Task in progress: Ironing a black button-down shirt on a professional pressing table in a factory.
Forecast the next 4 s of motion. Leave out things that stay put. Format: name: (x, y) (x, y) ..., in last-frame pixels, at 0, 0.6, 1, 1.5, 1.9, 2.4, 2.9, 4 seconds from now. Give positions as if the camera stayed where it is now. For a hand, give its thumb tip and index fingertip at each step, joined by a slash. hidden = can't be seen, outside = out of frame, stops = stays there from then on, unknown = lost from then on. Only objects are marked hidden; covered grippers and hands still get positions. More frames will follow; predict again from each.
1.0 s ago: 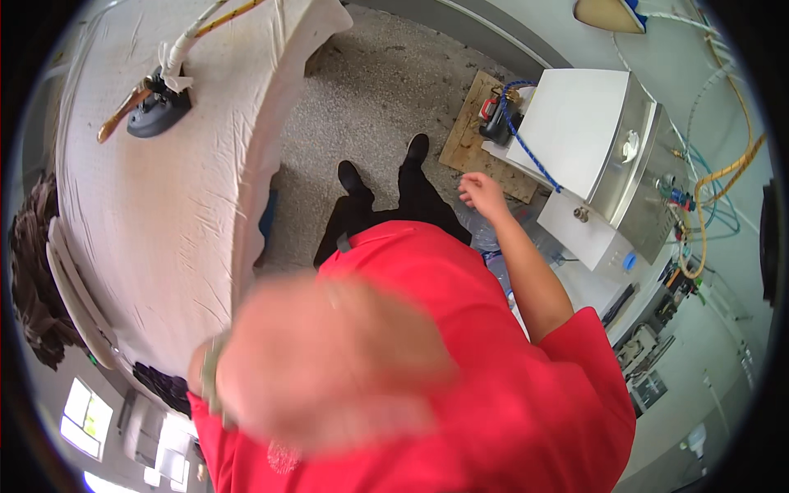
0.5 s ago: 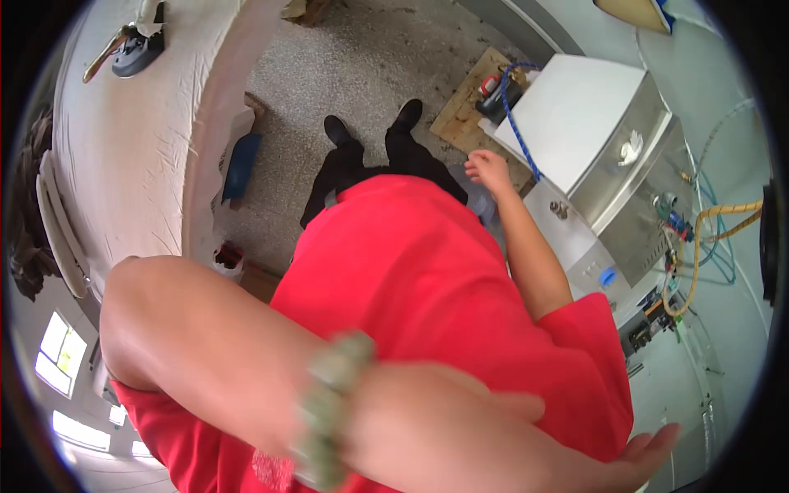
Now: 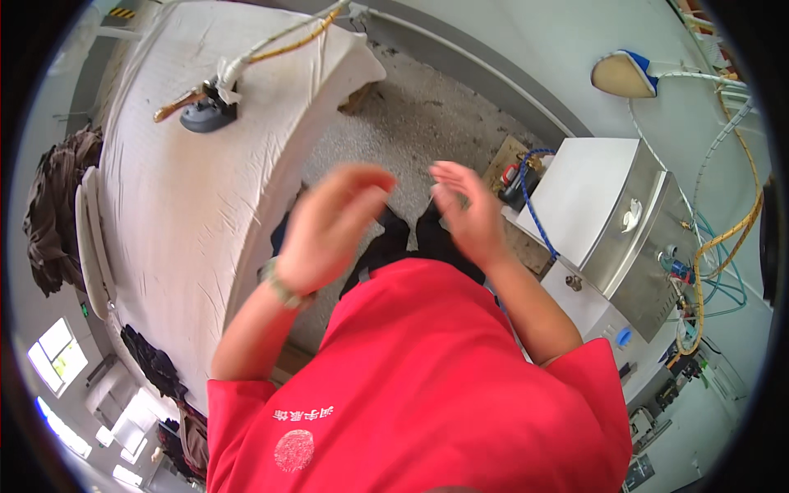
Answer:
white power plug with cord: hidden hidden (357, 15) (357, 15) (357, 15) (357, 15) (357, 15) (335, 20)
left hand: (372, 198)/(387, 185) (418, 193)/(422, 186) (409, 111)/(409, 112) (362, 49)/(352, 49) (364, 44)/(356, 44) (373, 45)/(370, 52) (356, 37)/(348, 35) (330, 26)/(326, 25)
right hand: (437, 189)/(439, 165) (391, 179)/(403, 161) (439, 170)/(446, 172) (451, 132)/(455, 133) (400, 71)/(402, 69) (369, 50)/(366, 56) (388, 56)/(380, 58) (345, 15)/(343, 22)

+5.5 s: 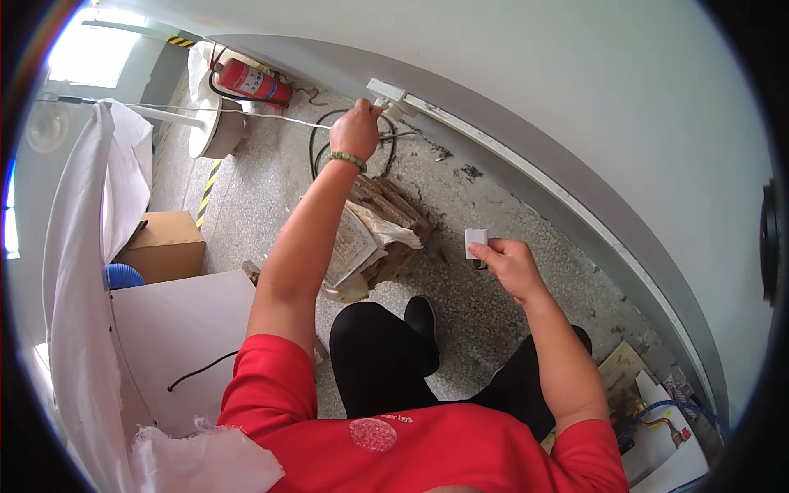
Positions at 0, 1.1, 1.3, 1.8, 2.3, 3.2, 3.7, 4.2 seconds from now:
white charger with black cable: (476, 243) (522, 260) hidden hidden hidden hidden hidden hidden
left hand: (378, 109)/(367, 113) (426, 158)/(398, 142) (454, 231)/(433, 219) (406, 479)/(401, 456) outside/(353, 488) unknown
right hand: (473, 246)/(472, 256) (491, 240)/(492, 240) (504, 325)/(517, 293) unknown

